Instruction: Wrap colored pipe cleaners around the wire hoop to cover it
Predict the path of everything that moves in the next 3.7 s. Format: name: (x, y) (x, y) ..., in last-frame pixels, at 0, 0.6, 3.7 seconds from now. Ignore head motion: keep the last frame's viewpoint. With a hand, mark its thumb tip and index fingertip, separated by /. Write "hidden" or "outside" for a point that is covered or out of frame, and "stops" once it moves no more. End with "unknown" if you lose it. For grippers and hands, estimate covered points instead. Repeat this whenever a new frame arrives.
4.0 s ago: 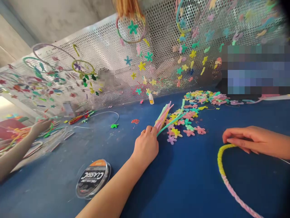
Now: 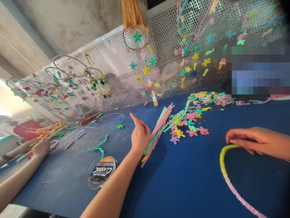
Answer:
left hand: (146, 127)/(131, 115) (148, 127)/(134, 114) (160, 133)/(156, 128)

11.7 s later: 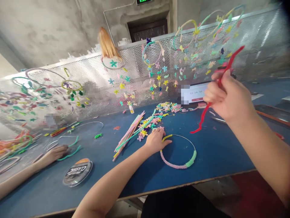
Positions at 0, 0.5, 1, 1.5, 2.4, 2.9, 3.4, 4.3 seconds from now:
wire hoop partly wrapped in pastel pipe cleaners: (178, 151) (173, 148) (168, 150) (169, 151) (170, 150) (173, 152) (174, 154) (177, 158)
red pipe cleaner: (214, 94) (189, 146) (168, 161) (166, 160) (166, 157) (177, 156) (180, 156) (197, 156)
left hand: (171, 140)/(165, 136) (165, 130)/(163, 130) (159, 130)/(159, 134) (161, 133)/(161, 136) (161, 133)/(160, 137) (163, 133)/(165, 137) (164, 134)/(164, 137) (165, 140)/(166, 140)
right hand: (218, 74)/(212, 82) (171, 116)/(167, 123) (163, 134)/(169, 140) (164, 136)/(167, 139) (163, 131)/(159, 131) (167, 134)/(162, 133) (166, 131)/(167, 135) (167, 134)/(172, 138)

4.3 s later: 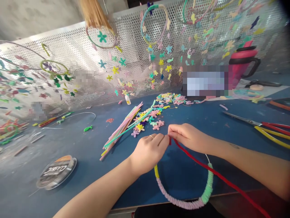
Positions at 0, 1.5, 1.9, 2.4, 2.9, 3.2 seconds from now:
wire hoop partly wrapped in pastel pipe cleaners: (183, 173) (183, 176) (182, 177) (182, 175) (184, 167) (184, 166)
red pipe cleaner: (217, 174) (199, 177) (198, 177) (196, 174) (199, 171) (199, 170)
left hand: (166, 143)/(167, 142) (169, 135)/(165, 141) (166, 139)/(165, 140) (166, 136)/(167, 136) (167, 140)/(169, 137) (167, 139)/(168, 133)
right hand: (169, 133)/(176, 140) (171, 141)/(176, 143) (171, 141)/(175, 145) (171, 139)/(175, 142) (175, 134)/(174, 136) (175, 133)/(174, 135)

